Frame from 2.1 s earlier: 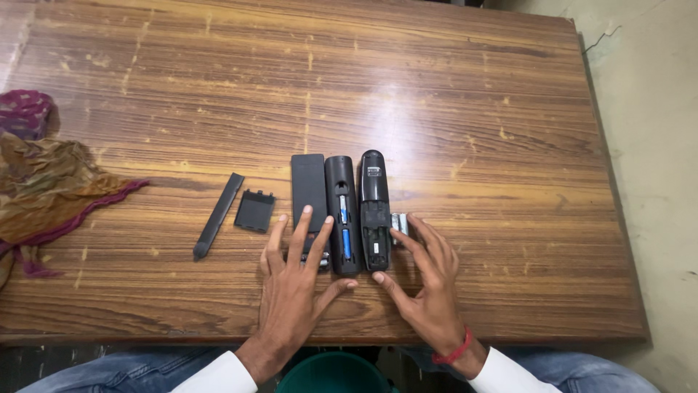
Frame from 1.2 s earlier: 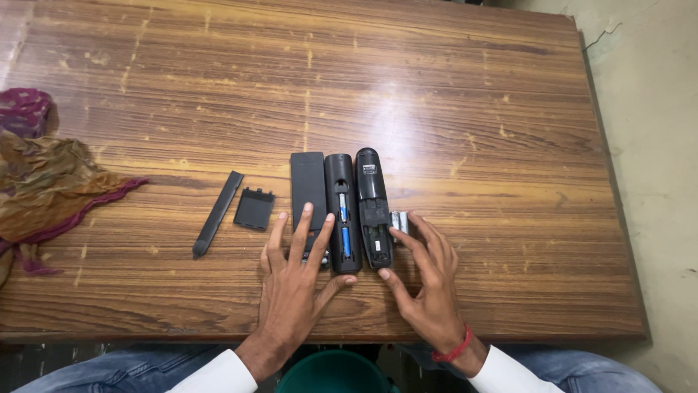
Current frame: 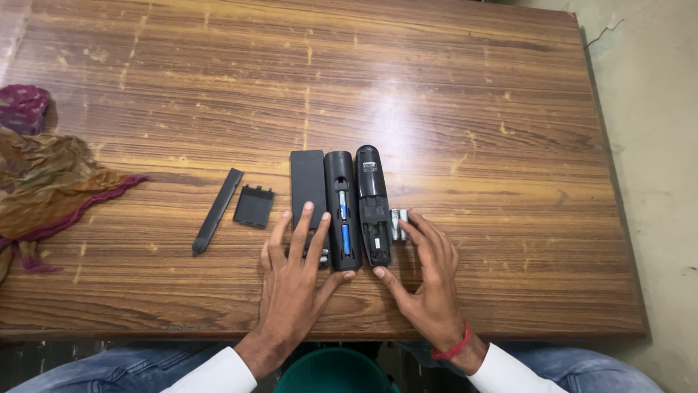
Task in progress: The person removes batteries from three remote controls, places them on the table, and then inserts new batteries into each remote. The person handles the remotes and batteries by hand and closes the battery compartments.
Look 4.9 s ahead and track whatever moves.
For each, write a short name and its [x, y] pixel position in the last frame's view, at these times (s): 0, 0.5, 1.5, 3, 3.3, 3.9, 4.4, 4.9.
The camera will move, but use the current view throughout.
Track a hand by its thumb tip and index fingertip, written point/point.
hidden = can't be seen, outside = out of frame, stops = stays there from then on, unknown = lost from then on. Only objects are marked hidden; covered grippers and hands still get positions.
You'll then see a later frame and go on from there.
silver battery: [404, 223] [404, 223] [404, 223] [378, 242] [372, 239] stops
left hand: [353, 279]/[325, 220] [355, 279]/[310, 212] [360, 285]/[339, 221] [364, 298]/[369, 249] stops
right hand: [377, 273]/[402, 224] [377, 273]/[404, 223] [412, 241]/[422, 207] [386, 261]/[388, 252] [380, 267]/[377, 257] [378, 270]/[380, 263] [379, 263]/[384, 257] [377, 270]/[376, 258]

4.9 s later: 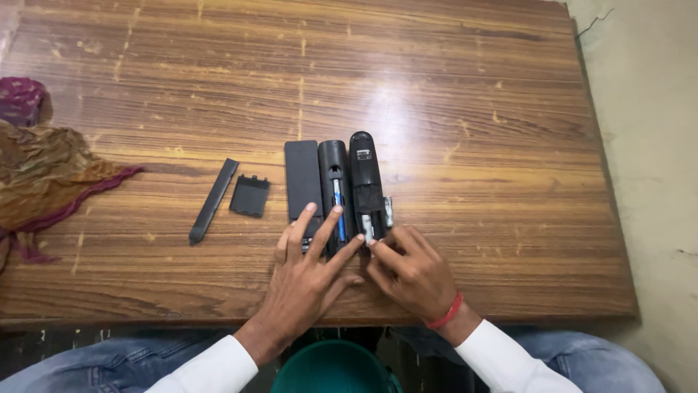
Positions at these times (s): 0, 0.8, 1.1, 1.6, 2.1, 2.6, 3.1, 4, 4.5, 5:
silver battery: [388, 211] [388, 211] [388, 211] [412, 210] [401, 215] [378, 223] stops
left hand: [362, 283]/[362, 241] [363, 287]/[371, 244] [364, 288]/[374, 250] [362, 291]/[371, 250] [362, 291]/[372, 252] [363, 291]/[372, 253] [363, 290]/[373, 251] [364, 287]/[367, 241] stops
right hand: [373, 258]/[372, 247] [399, 225]/[399, 197] [391, 229]/[389, 196] [420, 215]/[423, 199] [410, 221]/[418, 202] [383, 229]/[379, 208] [374, 236]/[376, 209] [388, 228]/[388, 206] [383, 234]/[382, 216] [385, 232]/[386, 216]

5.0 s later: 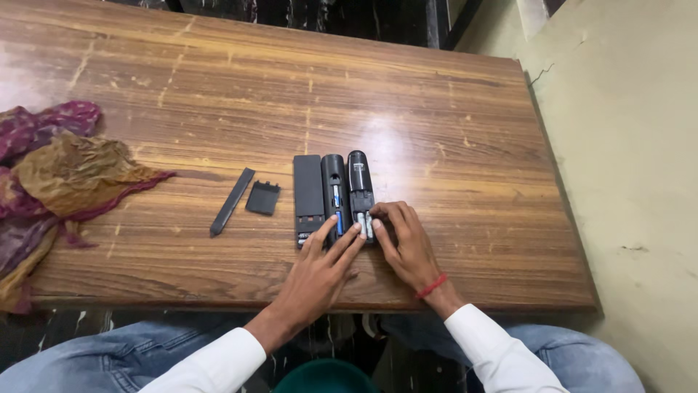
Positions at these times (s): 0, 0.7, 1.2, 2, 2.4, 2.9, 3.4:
left hand: [358, 273]/[362, 235] [356, 274]/[358, 231] [370, 258]/[350, 213] [369, 249]/[354, 208] stops
right hand: [376, 223]/[376, 211] [376, 226]/[376, 213] [378, 225]/[376, 215] [377, 217]/[375, 210] [377, 213]/[375, 207] [376, 209]/[374, 204] [374, 221]/[374, 218]

